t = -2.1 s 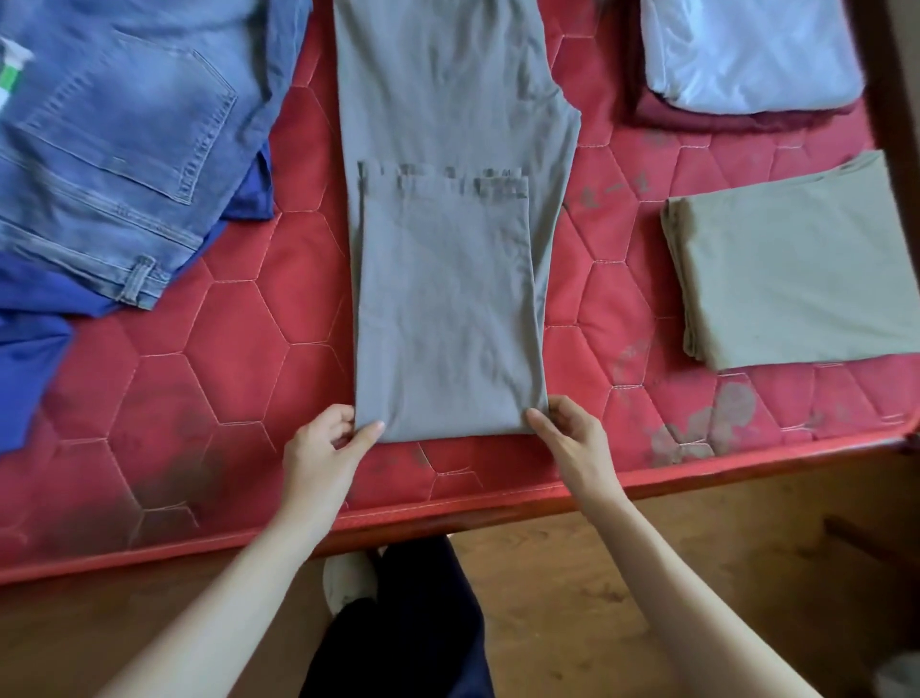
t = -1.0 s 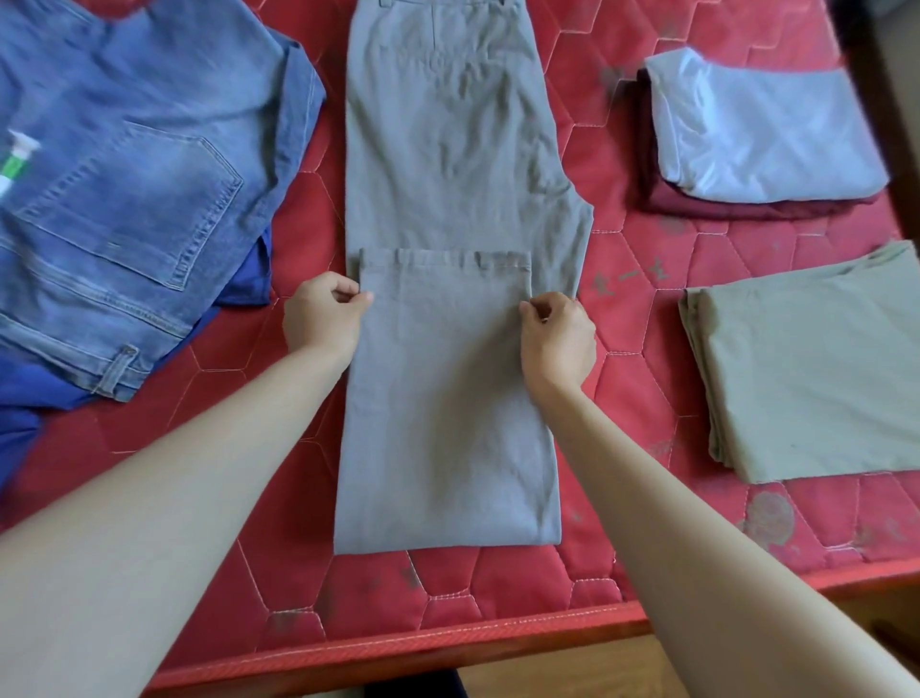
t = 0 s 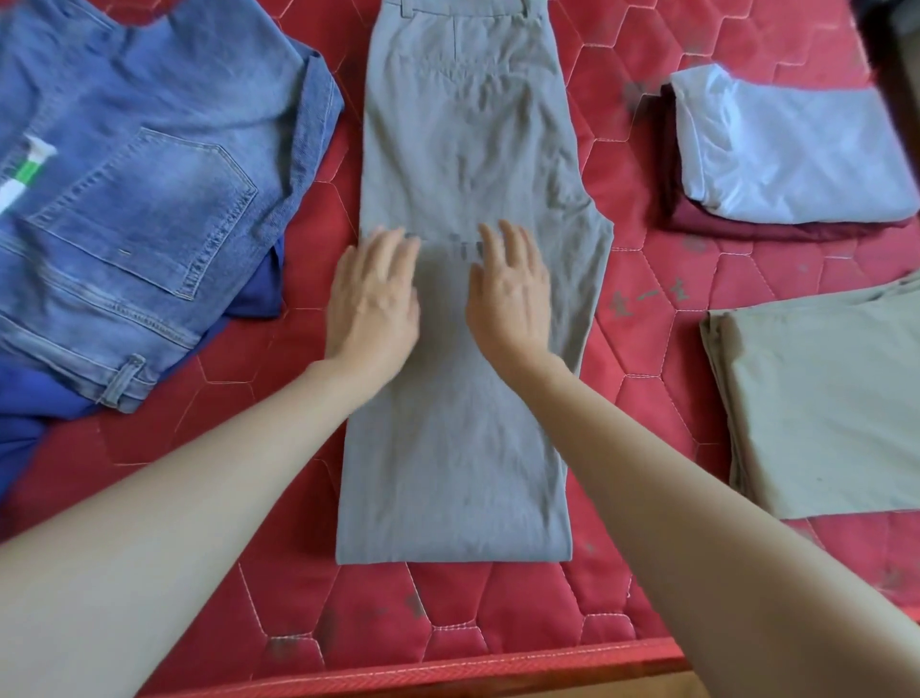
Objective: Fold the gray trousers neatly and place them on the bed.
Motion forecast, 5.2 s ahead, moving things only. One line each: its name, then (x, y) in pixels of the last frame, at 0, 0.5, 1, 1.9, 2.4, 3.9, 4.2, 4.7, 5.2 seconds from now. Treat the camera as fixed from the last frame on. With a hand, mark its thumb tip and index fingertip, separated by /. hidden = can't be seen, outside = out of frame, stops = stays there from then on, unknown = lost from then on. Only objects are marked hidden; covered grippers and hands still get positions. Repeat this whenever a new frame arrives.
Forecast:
gray trousers: (453, 288) (453, 288) (453, 288) (461, 316) (465, 413) (471, 355) (471, 355) (473, 335) (464, 350)
left hand: (404, 289)/(405, 237) (413, 332)/(394, 280) (391, 498)/(394, 437) unknown
right hand: (483, 264)/(490, 221) (505, 313)/(526, 264) (527, 511)/(547, 453) (562, 584)/(561, 566) (690, 502)/(697, 472) (508, 180)/(523, 139) (526, 200)/(549, 172) (560, 192)/(576, 184) (543, 265)/(562, 248)

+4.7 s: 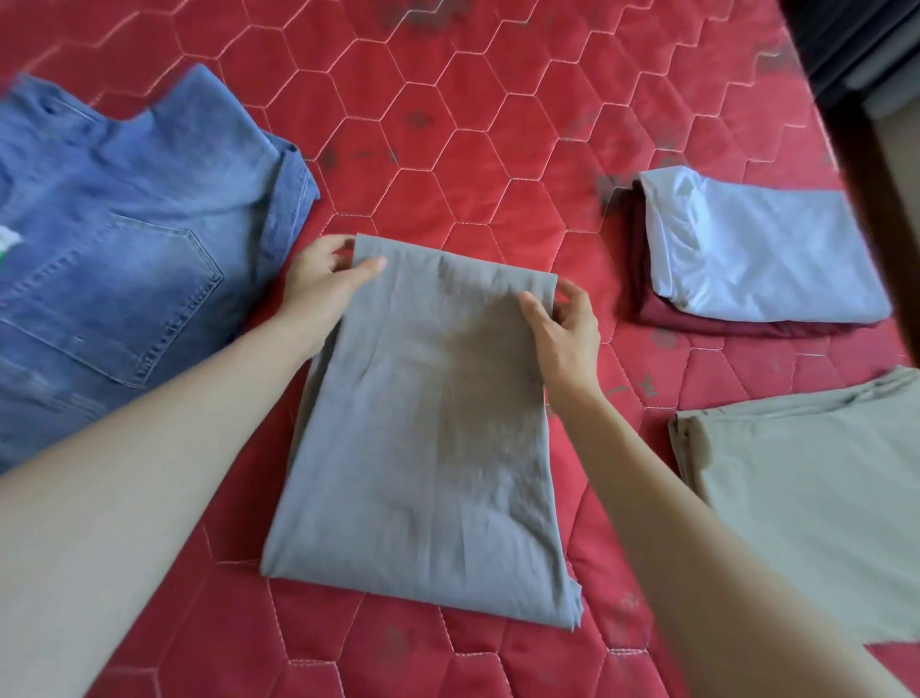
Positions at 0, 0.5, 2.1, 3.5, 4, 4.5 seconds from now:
gray trousers: (431, 432) (424, 443) (424, 424) hidden (430, 558) (424, 576)
left hand: (385, 263)/(371, 246) (344, 349)/(324, 342) (325, 516)/(293, 462) unknown
right hand: (523, 293)/(541, 282) (506, 363)/(527, 343) (506, 520)/(538, 477) unknown

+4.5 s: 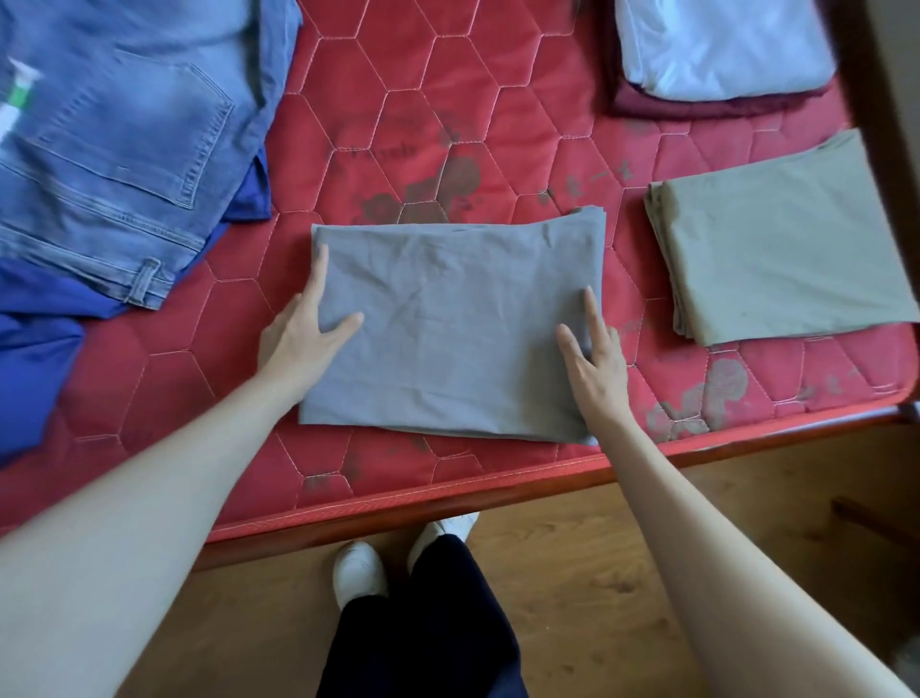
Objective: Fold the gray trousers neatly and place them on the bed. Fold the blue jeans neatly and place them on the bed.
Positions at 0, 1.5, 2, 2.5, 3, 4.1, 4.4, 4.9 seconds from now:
gray trousers: (457, 328) (793, 247) (780, 246) stops
blue jeans with white drawstring: (129, 137) (129, 137) (129, 137) (129, 137) (129, 137) (129, 137) (129, 137) (165, 143)
left hand: (358, 311)/(317, 241) (718, 266)/(708, 220) (766, 239)/(769, 187) (730, 243)/(711, 198) outside/(906, 148) outside outside unknown
right hand: (560, 329)/(587, 286) (885, 250)/(904, 200) (876, 203)/(895, 160) (833, 219)/(843, 182) outside outside (58, 253)/(63, 171) unknown

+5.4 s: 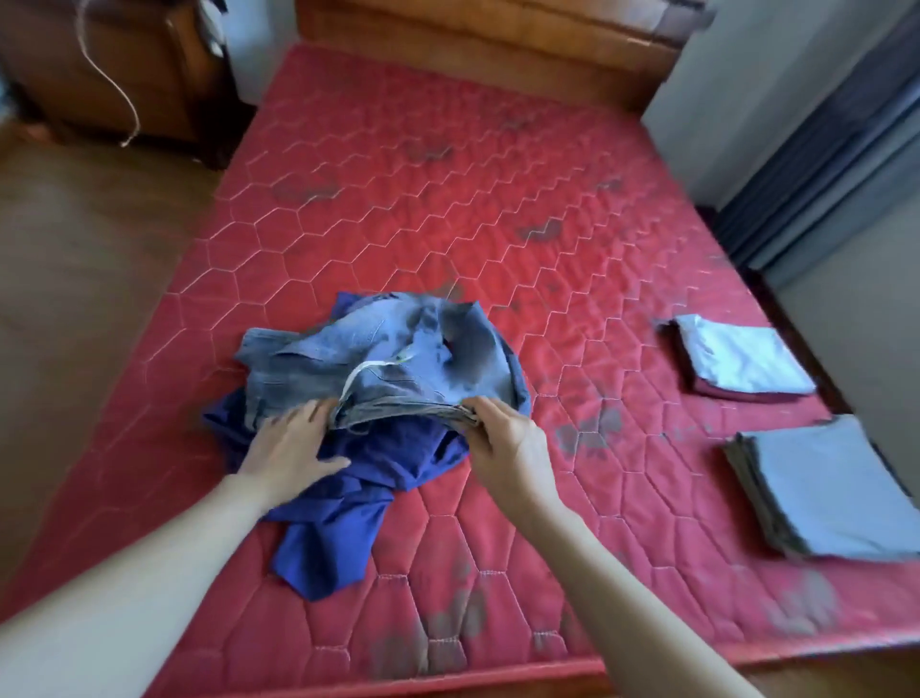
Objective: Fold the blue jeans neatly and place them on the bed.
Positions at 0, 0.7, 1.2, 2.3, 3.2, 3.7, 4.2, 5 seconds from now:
blue jeans with white drawstring: (388, 367) (477, 209) hidden hidden (184, 74) outside outside outside

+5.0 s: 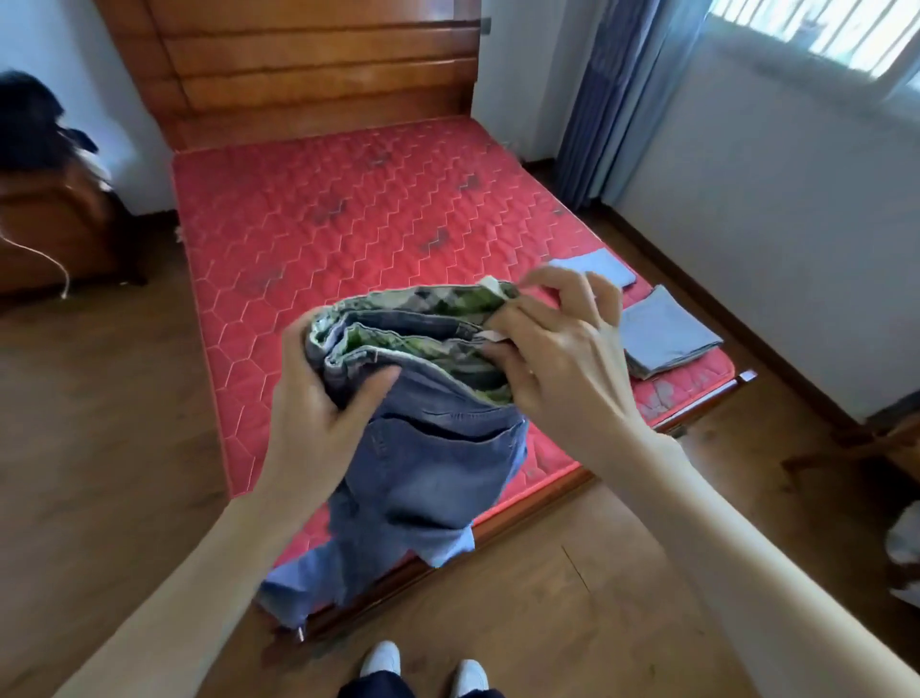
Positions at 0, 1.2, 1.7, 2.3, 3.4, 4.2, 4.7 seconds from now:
blue jeans with white drawstring: (424, 439) (447, 425) (425, 429) (412, 419) (407, 395) (417, 305) (566, 235)
left hand: (391, 365)/(343, 319) (399, 316)/(380, 294) (378, 311)/(361, 298) (364, 294)/(349, 283) (344, 261)/(333, 274) (351, 80)/(347, 88) (543, 2)/(525, 14)
right hand: (495, 326)/(500, 332) (566, 281)/(565, 288) (555, 290)/(564, 285) (569, 140)/(545, 113) (573, 96)/(550, 11) (494, 190)/(517, 82) (663, 90)/(703, 19)

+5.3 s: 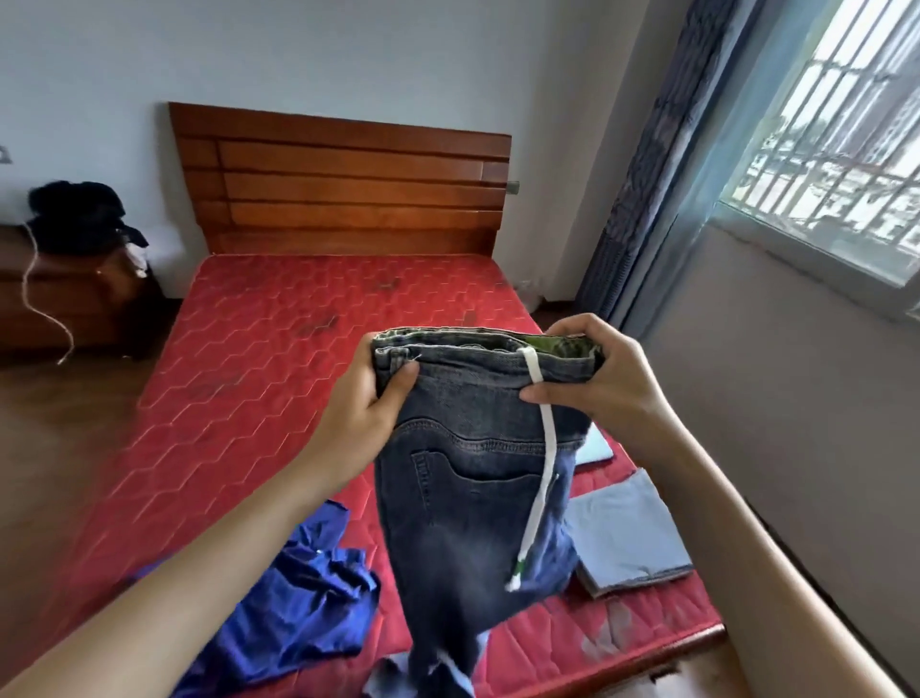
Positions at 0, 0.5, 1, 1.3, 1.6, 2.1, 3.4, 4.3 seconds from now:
blue jeans with white drawstring: (474, 496) (477, 413) (427, 422) (428, 463) (428, 463) (424, 496) (433, 473) (436, 501)
left hand: (418, 361)/(414, 353) (449, 322)/(446, 320) (401, 357)/(390, 347) (410, 438)/(406, 420) (401, 477)/(400, 454) (411, 537)/(398, 503) (497, 465)/(500, 467) (407, 645)/(395, 650)
right hand: (519, 401)/(542, 343) (502, 350)/(517, 324) (438, 355)/(464, 340) (427, 435)/(444, 419) (431, 463)/(444, 447) (441, 527)/(454, 515) (527, 459)/(528, 461) (437, 646)/(444, 653)

